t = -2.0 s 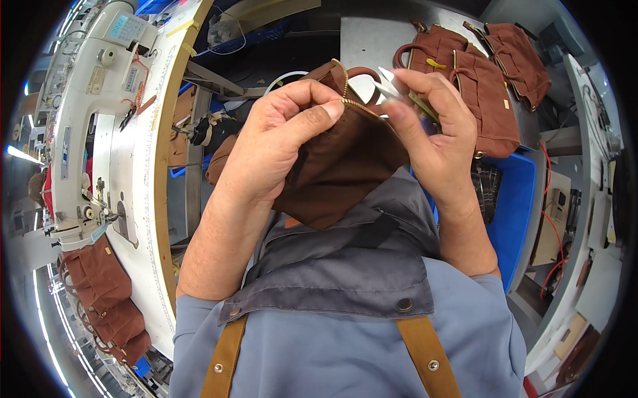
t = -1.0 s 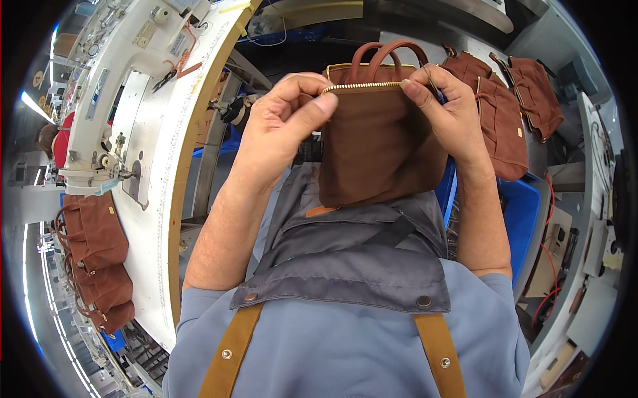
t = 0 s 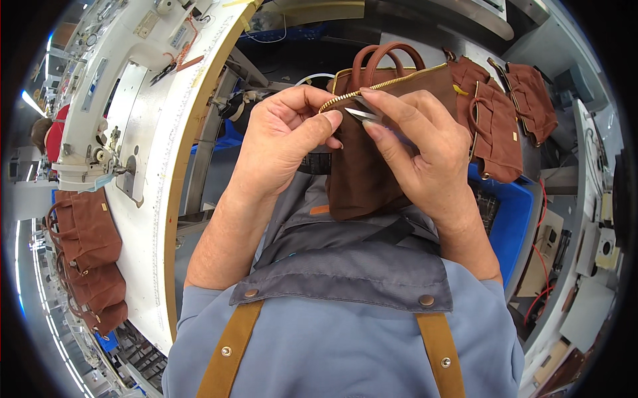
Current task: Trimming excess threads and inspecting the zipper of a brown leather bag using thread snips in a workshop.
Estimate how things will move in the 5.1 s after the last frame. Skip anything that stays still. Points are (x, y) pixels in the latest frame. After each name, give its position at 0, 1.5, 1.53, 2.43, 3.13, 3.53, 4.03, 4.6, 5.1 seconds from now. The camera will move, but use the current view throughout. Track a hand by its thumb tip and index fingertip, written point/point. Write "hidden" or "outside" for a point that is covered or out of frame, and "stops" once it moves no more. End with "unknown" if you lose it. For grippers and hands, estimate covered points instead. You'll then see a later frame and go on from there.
brown zippered bag: (369, 149) (370, 142) (370, 142) (369, 140) (372, 130) (369, 134) (370, 133) (369, 132) (375, 130)
thread snips: (377, 115) (382, 111) (382, 110) (381, 110) (389, 103) (378, 103) (379, 100) (368, 104) (390, 99)
left hand: (337, 114)/(341, 104) (340, 114)/(344, 104) (340, 114)/(344, 104) (345, 112)/(346, 104) (351, 106)/(347, 90) (352, 103)/(348, 94) (348, 107)/(347, 98) (353, 108)/(350, 103) (353, 106)/(350, 91)
right hand: (370, 127)/(368, 93) (376, 122)/(377, 91) (376, 122)/(377, 91) (382, 123)/(377, 89) (380, 112)/(385, 83) (371, 113)/(373, 85) (373, 113)/(376, 85) (370, 112)/(369, 91) (380, 109)/(385, 83)

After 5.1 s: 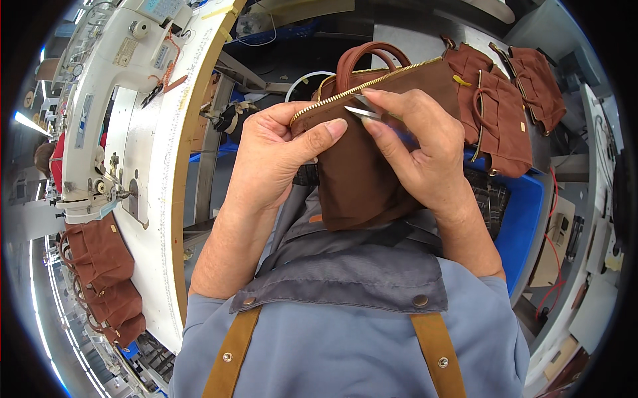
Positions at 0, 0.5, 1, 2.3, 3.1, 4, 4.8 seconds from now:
brown zippered bag: (363, 149) (361, 150) (363, 147) (368, 151) (369, 148) (376, 144) (378, 144)
thread snips: (377, 113) (374, 115) (387, 107) (376, 97) (368, 95) (389, 99) (416, 89)
left hand: (335, 127)/(333, 107) (331, 129)/(333, 111) (333, 130)/(333, 113) (355, 110)/(346, 99) (361, 114)/(352, 107) (354, 106)/(352, 88) (348, 108)/(353, 94)
right hand: (367, 125)/(370, 96) (364, 127)/(366, 98) (374, 114)/(381, 81) (371, 107)/(371, 80) (371, 99)/(370, 81) (375, 105)/(379, 80) (390, 96)/(393, 64)

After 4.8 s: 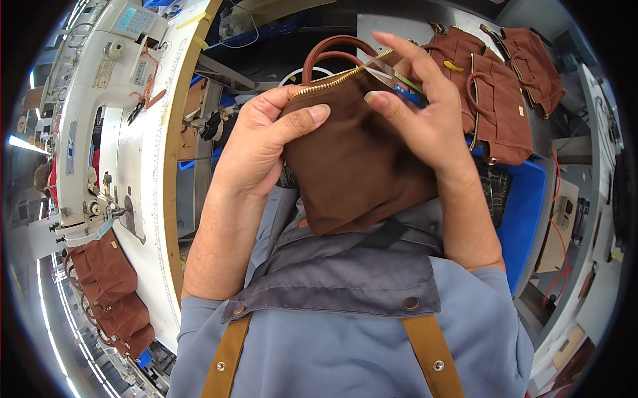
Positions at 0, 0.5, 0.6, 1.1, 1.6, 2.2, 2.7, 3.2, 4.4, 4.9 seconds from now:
thread snips: (399, 82) (395, 71) (395, 74) (369, 86) (366, 88) (360, 82) (405, 77) (373, 78) (352, 87) (376, 84)
left hand: (322, 111)/(328, 94) (344, 100)/(328, 79) (347, 102)/(331, 87) (348, 101)/(337, 91) (347, 102)/(336, 92) (350, 106)/(340, 99) (341, 105)/(330, 96) (343, 99)/(333, 92) (347, 102)/(338, 96) (344, 101)/(338, 83)
right hand: (370, 92)/(372, 57) (358, 83)/(365, 76) (361, 81)/(364, 69) (360, 97)/(356, 71) (359, 98)/(355, 73) (359, 89)/(359, 74) (374, 81)/(378, 69) (362, 91)/(362, 67) (357, 98)/(353, 77) (366, 94)/(366, 67)

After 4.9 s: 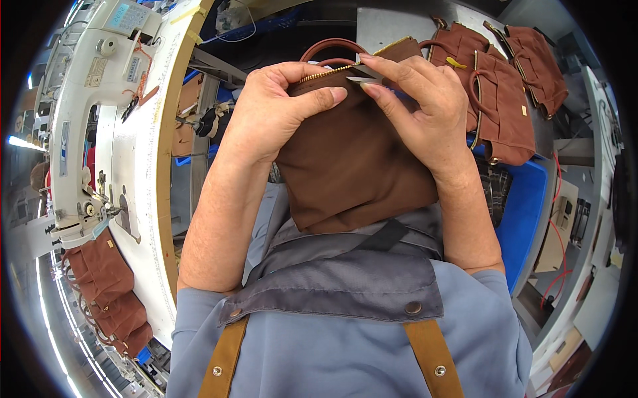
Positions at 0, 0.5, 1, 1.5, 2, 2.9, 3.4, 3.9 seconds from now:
thread snips: (377, 80) (375, 79) (375, 79) (409, 64) (398, 58) (381, 79) (379, 79) (372, 78)
left hand: (342, 97)/(336, 78) (342, 96)/(339, 80) (341, 99)/(338, 83) (341, 101)/(339, 84) (357, 88)/(347, 77) (355, 94)/(349, 81) stops
right hand: (366, 90)/(366, 61) (362, 93)/(363, 63) (364, 90)/(362, 65) (371, 79)/(382, 36) (367, 58)/(367, 52) (374, 89)/(370, 59) stops

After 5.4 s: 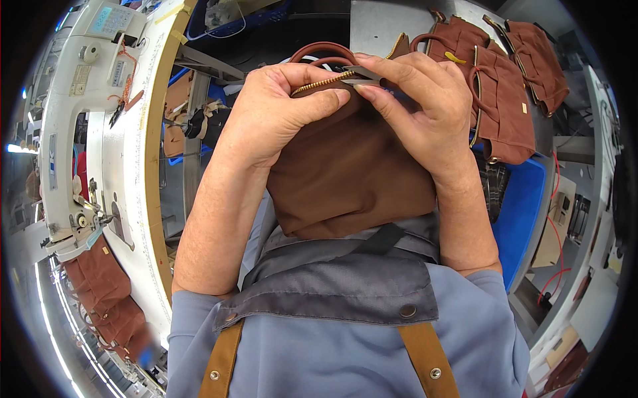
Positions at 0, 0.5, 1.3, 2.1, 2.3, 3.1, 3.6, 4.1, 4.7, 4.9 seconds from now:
brown zippered bag: (351, 149) (356, 147) (351, 148) (352, 147) (351, 147) (347, 147) (345, 167) stops
thread snips: (371, 80) (404, 60) (377, 77) (378, 77) (377, 76) (411, 46) (409, 74) (374, 94) (366, 94) (366, 93)
left hand: (342, 99)/(342, 84) (331, 89)/(339, 79) (323, 73)/(334, 72) (320, 74)/(331, 72) (320, 75)/(332, 74) (294, 65)/(311, 68) (348, 113)/(338, 100) (339, 102)/(342, 95) (325, 91)/(334, 98) (327, 91)/(335, 100)
right hand: (364, 90)/(365, 63) (371, 69)/(383, 49) (368, 88)/(367, 58) (368, 88)/(365, 57) (366, 84)/(364, 58) (375, 55)/(384, 41) (379, 68)/(390, 52) (368, 111)/(371, 83) (363, 111)/(365, 84) (361, 111)/(364, 85)

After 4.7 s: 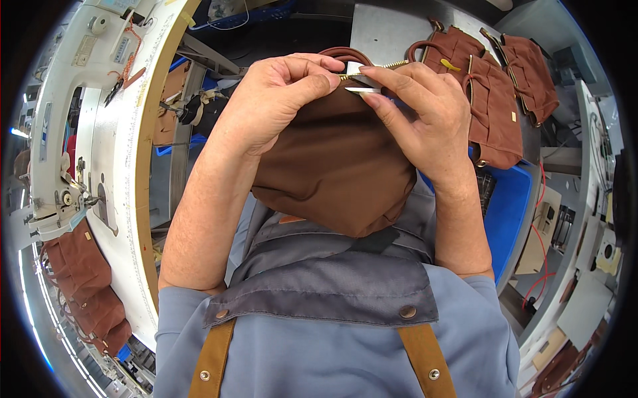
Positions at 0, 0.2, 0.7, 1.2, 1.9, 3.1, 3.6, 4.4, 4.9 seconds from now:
thread snips: (371, 84) (371, 83) (358, 87) (373, 88) (372, 88) (383, 90) (382, 91) (389, 88) (389, 90)
left hand: (331, 78)/(339, 86) (333, 78)/(340, 88) (332, 80)/(339, 87) (332, 82)/(336, 92) (334, 86)/(336, 98) (338, 84)/(349, 82) (340, 89)/(349, 87) (339, 88)/(351, 85) (343, 87)/(353, 79)
right hand: (366, 100)/(370, 75) (365, 99)/(370, 76) (358, 97)/(364, 83) (366, 101)/(375, 79) (362, 102)/(371, 81) (373, 101)/(382, 79) (372, 103)/(381, 81) (380, 98)/(389, 80) (378, 100)/(386, 79)

